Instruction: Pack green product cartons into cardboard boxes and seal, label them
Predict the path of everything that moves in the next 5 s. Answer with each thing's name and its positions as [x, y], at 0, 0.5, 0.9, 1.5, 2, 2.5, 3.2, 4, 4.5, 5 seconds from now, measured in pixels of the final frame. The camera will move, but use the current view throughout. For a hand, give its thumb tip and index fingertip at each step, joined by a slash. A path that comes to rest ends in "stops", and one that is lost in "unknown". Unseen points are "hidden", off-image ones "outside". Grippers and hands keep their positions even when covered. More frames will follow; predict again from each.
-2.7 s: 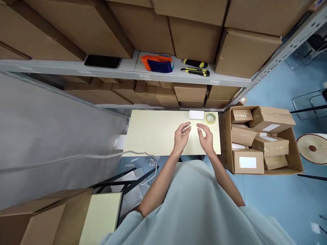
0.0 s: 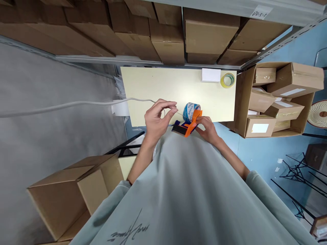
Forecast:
orange and navy tape dispenser: [189, 125] [183, 137] [185, 135] [191, 136] [196, 125] [206, 111] [203, 100] [215, 103] [206, 102] [208, 104]
used-up tape roll with blue and white core: [191, 113] [185, 120] [187, 118] [188, 118] [188, 111] [189, 106] [188, 110] [190, 100] [196, 99] [210, 86]
left hand: [178, 110]/[177, 106] [183, 111]/[178, 96] [185, 118]/[187, 100] [187, 120]/[190, 102] [187, 113]/[190, 97] [191, 108]/[187, 96] [185, 101]/[185, 109] [188, 98]/[184, 97] [194, 99]/[190, 95] [209, 83]/[202, 81]
right hand: [193, 127]/[193, 125] [190, 134]/[189, 135] [192, 133]/[191, 133] [196, 133]/[194, 131] [199, 128]/[197, 122] [203, 122]/[199, 114] [199, 117]/[199, 105] [210, 111]/[213, 105] [208, 110]/[211, 103] [210, 110]/[209, 102]

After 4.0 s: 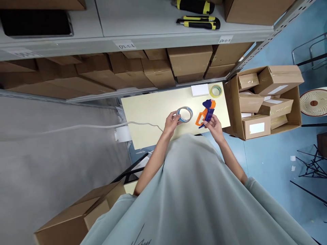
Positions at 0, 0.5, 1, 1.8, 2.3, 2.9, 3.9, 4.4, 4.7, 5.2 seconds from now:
orange and navy tape dispenser: [206, 113] [201, 113] [204, 114] [197, 75] [188, 54] [209, 116] [209, 107] [186, 112] [188, 113] [194, 117]
used-up tape roll with blue and white core: [184, 114] [190, 113] [199, 99] [164, 23] [151, 16] stops
yellow tape roll with green core: [216, 91] [216, 91] [216, 91] [216, 91] [216, 91] [216, 91] [186, 109] [160, 127] [158, 128] [163, 123]
left hand: [182, 113]/[179, 113] [188, 113]/[184, 110] [197, 98]/[191, 96] [158, 24]/[153, 27] unknown
right hand: [203, 121]/[205, 115] [204, 120]/[206, 113] [206, 119]/[204, 112] [204, 88]/[203, 78] [196, 71]/[194, 57] [213, 122]/[209, 116] [211, 117]/[209, 113] [190, 129]/[188, 119] [191, 129]/[190, 120] [198, 133]/[195, 127]

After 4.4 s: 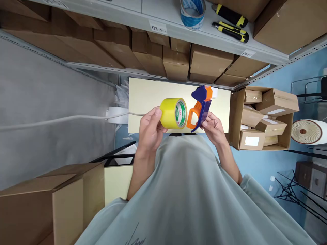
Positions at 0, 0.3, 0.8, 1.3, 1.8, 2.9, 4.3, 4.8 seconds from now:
orange and navy tape dispenser: [201, 107] [201, 108] [207, 113] [206, 106] [209, 106] hidden [203, 114] [203, 114]
yellow tape roll with green core: [173, 114] [173, 113] [180, 109] [190, 115] [193, 114] [189, 114] [188, 122] [189, 124]
left hand: [158, 105]/[162, 113] [161, 108]/[166, 113] [172, 115]/[173, 114] [189, 125]/[188, 124] [196, 126]/[193, 124] [182, 114]/[183, 115] [184, 121]/[182, 118] [185, 126]/[186, 119]
right hand: [203, 122]/[200, 114] [203, 123]/[202, 115] [209, 128]/[204, 123] [207, 124]/[205, 115] [201, 122]/[205, 114] [199, 114]/[196, 112] [190, 130]/[190, 117] [187, 131]/[188, 119]

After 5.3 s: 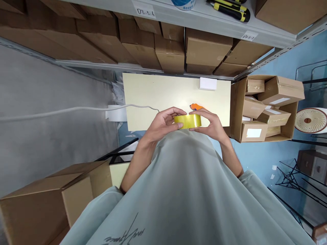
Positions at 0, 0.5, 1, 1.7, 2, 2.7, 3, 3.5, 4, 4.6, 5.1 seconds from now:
yellow tape roll with green core: [188, 121] [183, 122] [181, 123] [183, 125] [182, 126] [184, 113] [182, 116] [184, 120] [185, 122] [185, 124] [186, 125]
left hand: [186, 124]/[185, 115] [179, 107]/[179, 117] [183, 112]/[180, 122] [188, 114]/[178, 124] [187, 114]/[181, 124] [196, 132]/[179, 92] [193, 134]/[179, 93] [194, 139]/[182, 97] [195, 141]/[183, 98] [196, 143]/[186, 99] [195, 143]/[188, 100]
right hand: [187, 130]/[187, 115] [180, 128]/[182, 122] [183, 132]/[185, 127] [183, 134]/[187, 128] [185, 134]/[186, 130] [190, 125]/[192, 111] [191, 129]/[189, 118] [196, 128]/[194, 127] [194, 135]/[194, 125] [198, 136]/[195, 131] [197, 133]/[198, 134]

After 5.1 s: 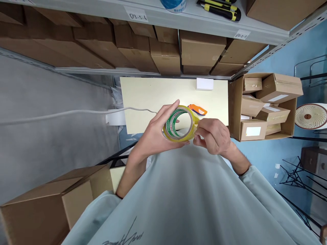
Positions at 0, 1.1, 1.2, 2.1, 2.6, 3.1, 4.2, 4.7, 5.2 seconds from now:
orange and navy tape dispenser: [198, 110] [198, 110] [198, 110] [198, 110] [198, 110] [198, 110] [198, 110] [190, 109] [196, 130]
yellow tape roll with green core: [180, 125] [184, 123] [183, 122] [191, 121] [193, 127] [182, 132] [178, 116] [157, 97] [141, 97]
left hand: [190, 142]/[181, 99] [194, 141]/[186, 103] [194, 141]/[185, 103] [194, 123]/[196, 123] [195, 129]/[189, 124] [173, 110]/[168, 112] [173, 106]/[171, 109] [155, 98]/[156, 100] [124, 98]/[120, 98]
right hand: [192, 132]/[193, 133] [200, 139]/[201, 145] [200, 141]/[200, 146] [203, 128]/[196, 127] [198, 120]/[186, 113] [182, 123]/[181, 133] [182, 120]/[183, 123] [188, 114]/[191, 114] [174, 138]/[179, 125]

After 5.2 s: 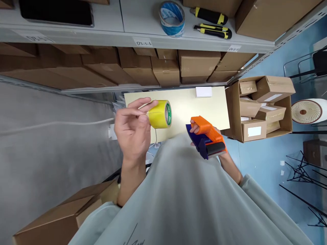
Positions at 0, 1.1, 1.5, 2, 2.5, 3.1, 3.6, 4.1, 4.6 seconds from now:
orange and navy tape dispenser: [205, 137] [226, 137] [216, 141] [217, 140] [220, 142] [212, 145] [210, 142] [214, 142] [213, 133]
yellow tape roll with green core: [160, 114] [223, 120] [216, 120] [217, 126] [216, 127] [214, 129] [204, 130] [207, 128] [211, 122]
left hand: [149, 118]/[142, 117] [220, 126]/[208, 127] [223, 124]/[213, 126] [223, 124]/[215, 126] [226, 120]/[212, 121] [225, 121]/[213, 122] [227, 118]/[215, 124] [243, 115]/[234, 117] [245, 123]/[232, 127]
right hand: [186, 146]/[189, 134] [204, 155]/[210, 125] [200, 147]/[205, 128] [204, 141]/[211, 136] [201, 162]/[203, 141] [204, 143]/[213, 145] [198, 154]/[207, 147] [201, 149]/[210, 145] [203, 137]/[212, 136]

